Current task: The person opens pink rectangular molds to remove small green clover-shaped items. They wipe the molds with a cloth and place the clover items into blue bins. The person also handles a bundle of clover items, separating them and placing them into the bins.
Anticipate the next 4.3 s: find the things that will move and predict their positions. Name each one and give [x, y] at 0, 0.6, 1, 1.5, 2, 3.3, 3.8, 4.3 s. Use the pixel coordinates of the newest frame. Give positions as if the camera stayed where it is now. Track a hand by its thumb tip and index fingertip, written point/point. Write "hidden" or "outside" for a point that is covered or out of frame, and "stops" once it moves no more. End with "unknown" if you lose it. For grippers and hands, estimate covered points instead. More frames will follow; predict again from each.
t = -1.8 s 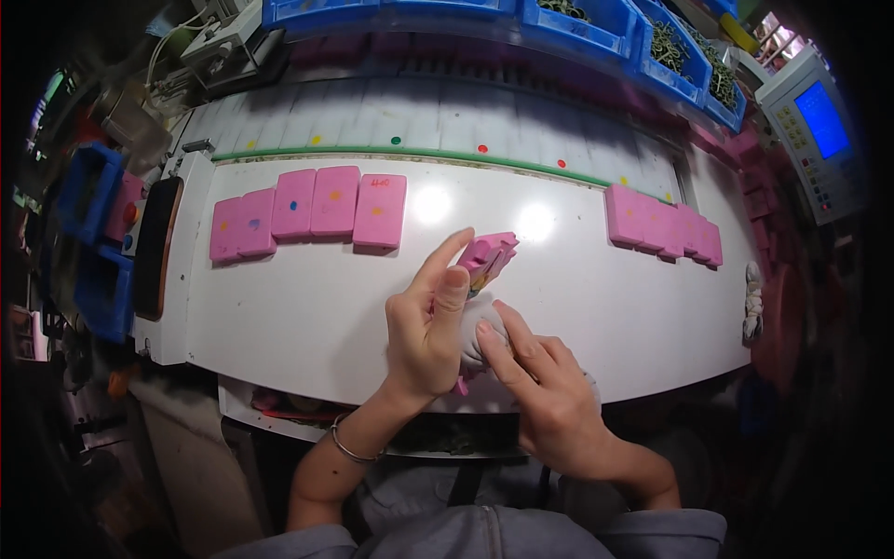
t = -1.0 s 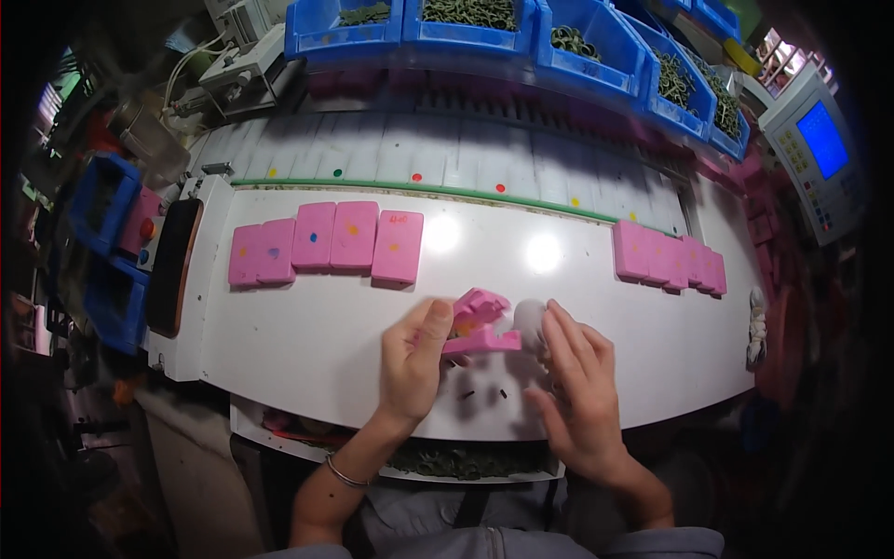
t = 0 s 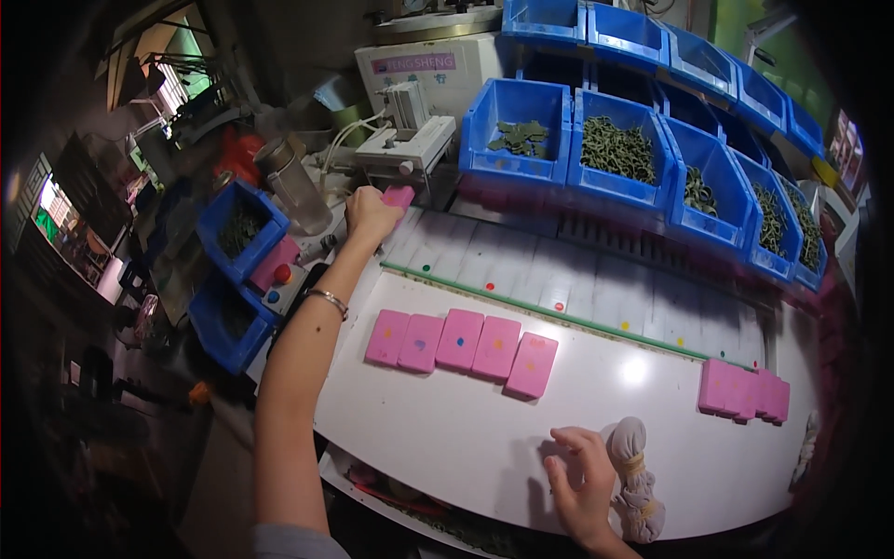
pink rectangular mold: [397, 198] [444, 213] hidden hidden hidden hidden hidden hidden
pink mold with yellow dot and red writing: [531, 365] [531, 365] [531, 365] [531, 365] [531, 365] [531, 365] [531, 365] [548, 374]
shorter row of small pink molds: [742, 393] [742, 393] [737, 392] [747, 461] stops
longer row of large pink molds: hidden hidden [808, 297] [808, 297] [793, 292] [751, 371] [716, 380] [716, 376]
left hand: [407, 201]/[386, 204] [577, 367]/[582, 323] [700, 408]/[723, 363] [733, 418]/[745, 379] [757, 309]/[747, 268] [733, 396]/[748, 342] [695, 405]/[711, 352] [544, 388]/[547, 350]
right hand: [549, 460]/[557, 436] [673, 442]/[683, 417] [761, 392]/[770, 375] [782, 394]/[797, 376] [804, 300]/[807, 292] [771, 376]/[783, 358] [743, 418]/[769, 369] [689, 442]/[716, 387]

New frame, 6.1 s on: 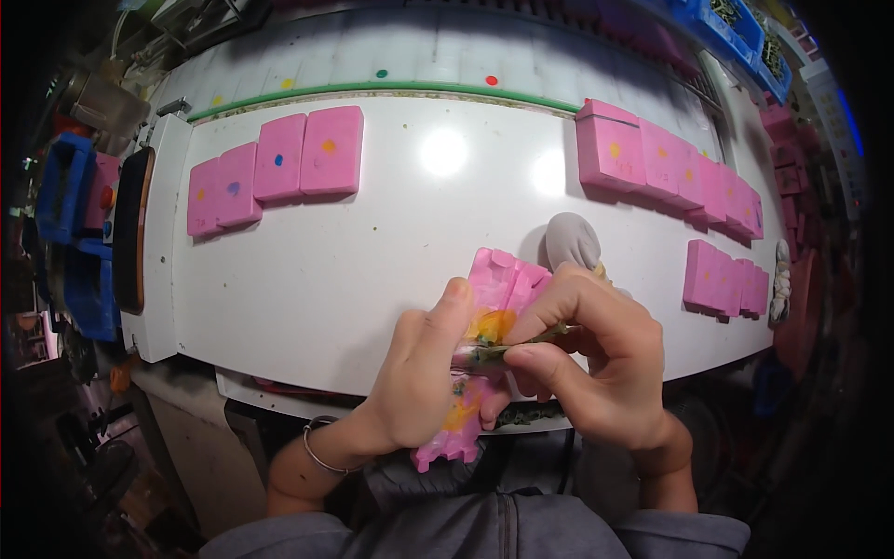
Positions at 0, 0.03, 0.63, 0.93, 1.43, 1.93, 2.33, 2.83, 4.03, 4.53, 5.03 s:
pink mold with yellow dot and red writing: [478, 356] [477, 357] [461, 370] [444, 431] [480, 424] [473, 417] [441, 394] [350, 367] [480, 336] [488, 321] [511, 372]
tied grey cloth pouch: [578, 254] [578, 254] [578, 254] [578, 254] [578, 254] [578, 254] [578, 254] [578, 254] [535, 297] [537, 293] [576, 297]
green clover-shaped piece with stem: [500, 348] [499, 349] [515, 355] [577, 363] [559, 390] [506, 372] [474, 335] hidden hidden hidden hidden
left hand: [454, 281]/[507, 364] [453, 276]/[507, 363] [460, 268]/[533, 356] [455, 345]/[517, 326] [530, 391]/[537, 366] [511, 383]/[514, 368] [473, 339]/[486, 322] [295, 206]/[426, 202] [435, 229]/[463, 196] [451, 228]/[477, 199] [451, 233]/[484, 201]
right hand: [510, 356]/[517, 343] [510, 359]/[518, 345] [524, 356]/[530, 346] [577, 374]/[581, 341] [554, 394]/[573, 365] [543, 376]/[543, 366] [498, 346]/[493, 332] [408, 329]/[378, 264] [554, 340]/[533, 274] [567, 342]/[533, 270] [594, 349]/[593, 268]

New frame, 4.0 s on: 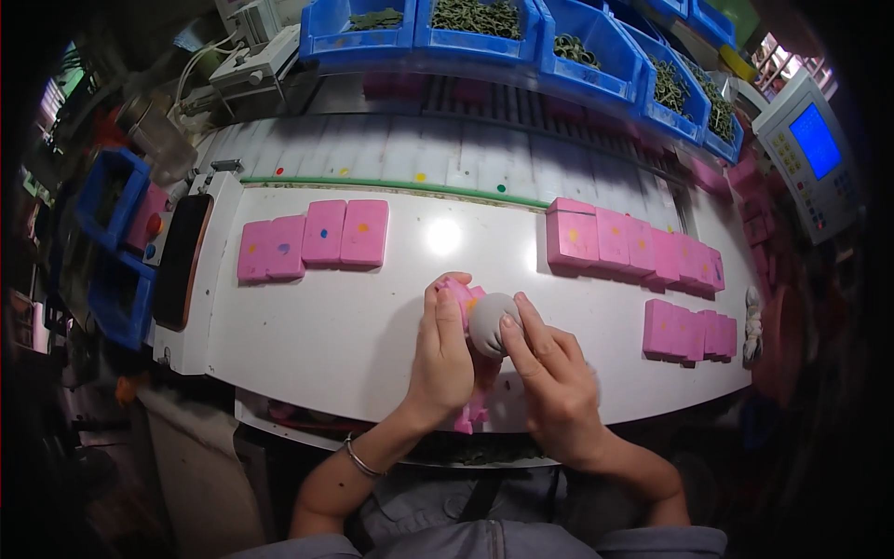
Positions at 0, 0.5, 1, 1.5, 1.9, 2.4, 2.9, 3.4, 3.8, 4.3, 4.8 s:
pink mold with yellow dot and red writing: [465, 335] [471, 330] [480, 335] [472, 309] [476, 326] [301, 197] [244, 121] [237, 122] hidden hidden hidden
pink mold with yellow dot: [365, 232] [365, 232] [365, 232] [365, 232] [365, 232] [357, 233] [350, 233] [432, 269] [451, 325] [467, 349] [460, 355]
tied grey cloth pouch: [506, 335] [507, 333] [532, 333] [499, 376] [575, 343] stops
green clover-shaped piece with stem: hidden hidden hidden hidden hidden hidden hidden hidden [454, 293] [486, 332] [484, 347]
left hand: [440, 292]/[459, 271] [450, 292]/[470, 274] [451, 294]/[474, 275] [449, 303]/[467, 276] [436, 348]/[489, 294] [333, 189]/[368, 210] [260, 128]/[241, 123] [423, 278]/[451, 301] [418, 268]/[477, 299] [450, 301]/[495, 360] [442, 296]/[492, 362]
right hand: [526, 377]/[505, 322] [536, 378]/[505, 319] [556, 380]/[544, 313] [534, 417]/[489, 359] [494, 359]/[502, 317] [446, 303]/[452, 259] [372, 274]/[375, 196] [424, 330]/[465, 233] [472, 366]/[468, 337] [527, 294]/[514, 302] [484, 355]/[490, 340]

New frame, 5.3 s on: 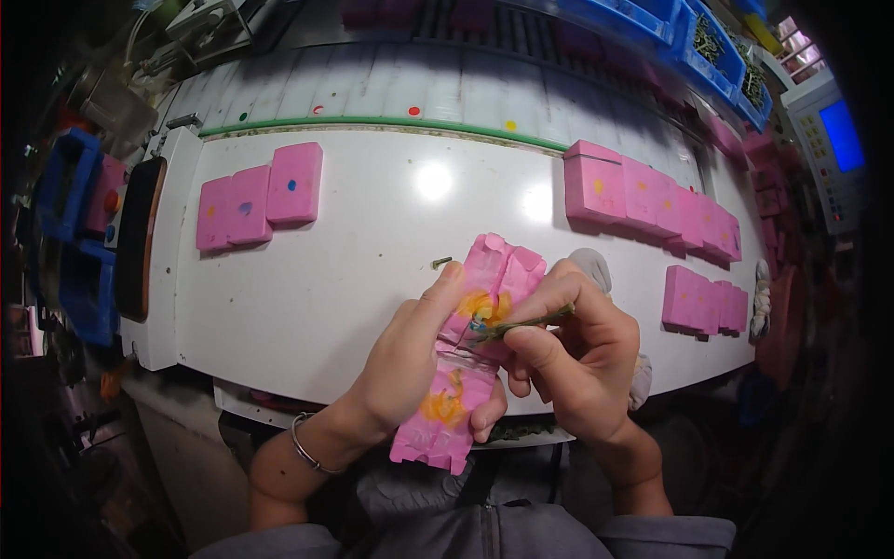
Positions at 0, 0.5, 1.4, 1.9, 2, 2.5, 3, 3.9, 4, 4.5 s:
pink mold with yellow dot: [465, 356] [468, 396] [469, 397] [447, 377] [443, 371] [445, 393] [579, 398] [502, 336] [500, 332] [495, 336]
tied grey cloth pouch: [596, 286] [596, 286] [596, 286] [596, 286] [596, 286] [596, 286] [596, 286] [550, 309] [559, 298] [549, 307]
green clover-shaped piece with stem: [510, 327] [544, 364] [506, 367] [476, 335] [473, 313] hidden hidden hidden hidden hidden
left hand: [450, 261]/[520, 340] [514, 384]/[516, 351] [508, 380]/[509, 362] [473, 344]/[480, 334] [470, 327]/[475, 301] [328, 249]/[445, 216] [424, 271]/[499, 210] [450, 254]/[492, 251] [448, 252]/[488, 243] [458, 257]/[488, 245]
right hand: [509, 334]/[513, 322] [551, 372]/[556, 345] [532, 380]/[548, 357] [505, 346]/[495, 336] [501, 322]/[493, 328] [500, 295]/[490, 304] [575, 288]/[541, 285] [559, 354]/[543, 284] [564, 352]/[562, 279] [557, 359]/[550, 294]

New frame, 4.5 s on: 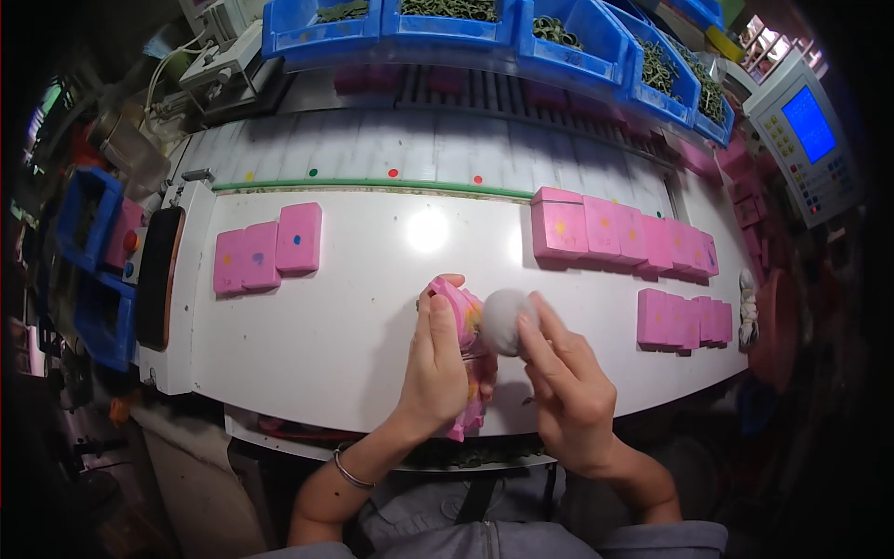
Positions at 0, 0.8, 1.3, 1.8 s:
pink mold with yellow dot: [464, 356] [476, 324] [465, 328] [462, 341]
tied grey cloth pouch: [517, 334] [500, 373] [531, 327] [591, 397]
left hand: [438, 297]/[467, 286] [449, 300]/[480, 285] [436, 311]/[461, 298] [464, 313]/[488, 290]
right hand: [532, 381]/[516, 323] [528, 414]/[484, 359] [534, 376]/[537, 303] [472, 352]/[498, 293]

